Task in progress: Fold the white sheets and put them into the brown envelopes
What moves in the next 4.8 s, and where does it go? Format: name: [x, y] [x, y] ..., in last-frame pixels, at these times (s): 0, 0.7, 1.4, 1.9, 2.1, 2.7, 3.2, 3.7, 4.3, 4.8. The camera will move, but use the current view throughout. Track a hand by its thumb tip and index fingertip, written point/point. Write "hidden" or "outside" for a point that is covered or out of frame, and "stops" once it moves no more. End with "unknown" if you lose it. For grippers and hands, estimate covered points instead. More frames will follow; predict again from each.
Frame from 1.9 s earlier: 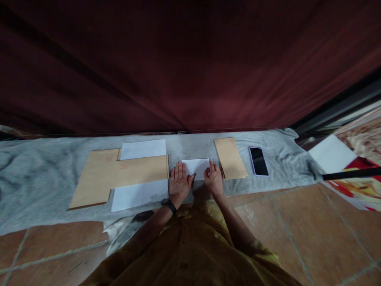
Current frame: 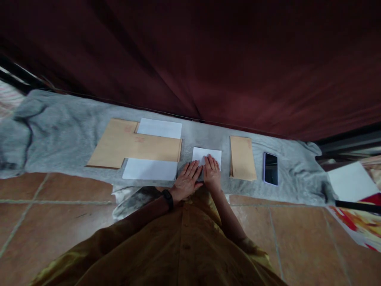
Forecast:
left hand: [201, 184]/[202, 168] [199, 186]/[198, 168] [200, 185]/[198, 168] [200, 185]/[196, 169] [200, 185]/[196, 169] [199, 185]/[197, 168] [198, 182]/[196, 168] [197, 183]/[197, 168] [196, 182]/[195, 168] [174, 165]/[168, 143]
right hand: [204, 168]/[205, 157] [213, 165]/[212, 156] [202, 154]/[199, 147] [202, 156]/[200, 148] [200, 162]/[199, 153] [215, 169]/[215, 158] [220, 171]/[219, 159] [206, 172]/[203, 162] [210, 168]/[207, 161] [186, 159]/[180, 154]

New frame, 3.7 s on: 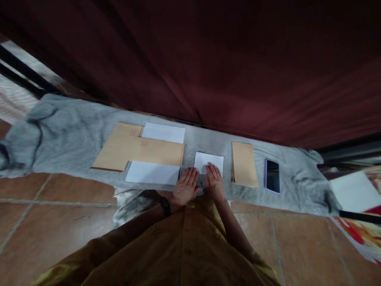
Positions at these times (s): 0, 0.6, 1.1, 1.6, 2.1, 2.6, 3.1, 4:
brown envelope: [157, 151] [157, 151] [157, 152] [156, 151] [160, 152] [163, 157] [167, 162] [176, 163]
left hand: [199, 188]/[199, 173] [197, 187]/[197, 173] [176, 169]/[171, 147] [172, 167]/[170, 144] unknown
right hand: [208, 176]/[205, 167] [212, 173]/[209, 166] [189, 164]/[183, 159] [183, 161]/[179, 155] [185, 163]/[179, 155] [191, 167]/[187, 159] [188, 166]/[187, 165] [197, 165]/[193, 168]

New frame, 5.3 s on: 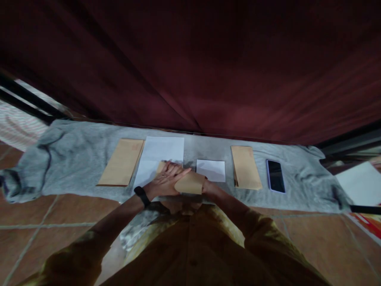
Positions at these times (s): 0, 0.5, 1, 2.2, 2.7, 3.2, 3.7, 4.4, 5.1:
folded white paper sheet: [211, 170] [211, 170] [211, 170] [210, 170] [215, 169] [210, 175] [210, 173] [214, 179] [214, 178]
brown envelope: [181, 178] [181, 179] [177, 177] [172, 173] [175, 171] [175, 170] [179, 168] [191, 176] [193, 177]
left hand: [178, 192]/[189, 169] [177, 191]/[190, 172] [175, 186]/[186, 165] [171, 183]/[176, 160] [173, 183]/[177, 158] [174, 180]/[182, 159] [178, 177]/[188, 159] [189, 186]/[199, 168] [191, 188]/[201, 169]

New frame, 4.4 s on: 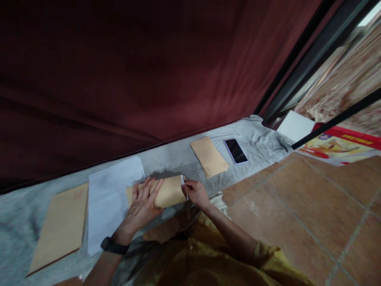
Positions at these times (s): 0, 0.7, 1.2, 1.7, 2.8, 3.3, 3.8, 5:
brown envelope: [156, 194] [158, 194] [159, 193] [161, 180] [169, 171] [167, 172] stops
left hand: [161, 205]/[161, 181] [163, 206]/[162, 182] [164, 206]/[162, 181] [165, 202]/[146, 182] [169, 193]/[159, 183] [166, 195]/[156, 186] [163, 200]/[157, 190] [168, 198]/[171, 189]
right hand: [183, 187]/[181, 193] [185, 189]/[183, 186] [184, 189]/[187, 180] [184, 182]/[186, 181] [180, 185]/[182, 184] [187, 185]/[185, 180] [183, 194]/[176, 189] [182, 187]/[180, 186]

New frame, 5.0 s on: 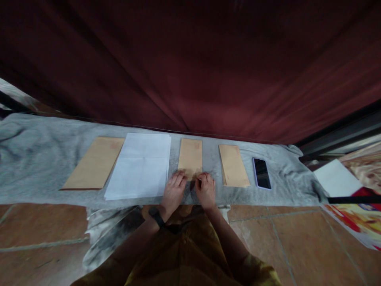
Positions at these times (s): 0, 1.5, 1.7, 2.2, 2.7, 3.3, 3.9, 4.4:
left hand: [183, 184]/[188, 177] [186, 195]/[191, 181] stops
right hand: [198, 180]/[197, 179] [189, 194]/[194, 179] [189, 193]/[193, 179] [188, 193]/[193, 179] [192, 190]/[194, 178] [190, 191]/[194, 178] [196, 173]/[193, 164] [194, 169]/[191, 167]

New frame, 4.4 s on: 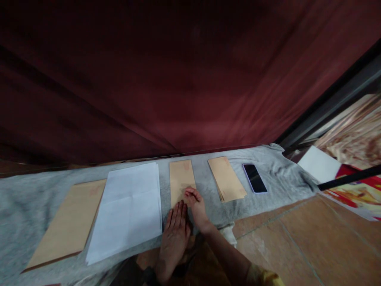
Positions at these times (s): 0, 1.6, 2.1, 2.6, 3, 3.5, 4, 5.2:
left hand: [183, 224]/[186, 206] [176, 198]/[180, 203] [181, 203]/[176, 210] [182, 209]/[177, 209] [180, 209]/[171, 202] [195, 224]/[194, 207] [192, 226]/[194, 208] [189, 230]/[188, 213]
right hand: [188, 194]/[185, 191] [195, 196]/[191, 191] [191, 206]/[191, 205] [193, 205]/[196, 206] [195, 206]/[195, 203] [200, 204]/[198, 199] [192, 214]/[189, 202] [189, 219]/[188, 203]

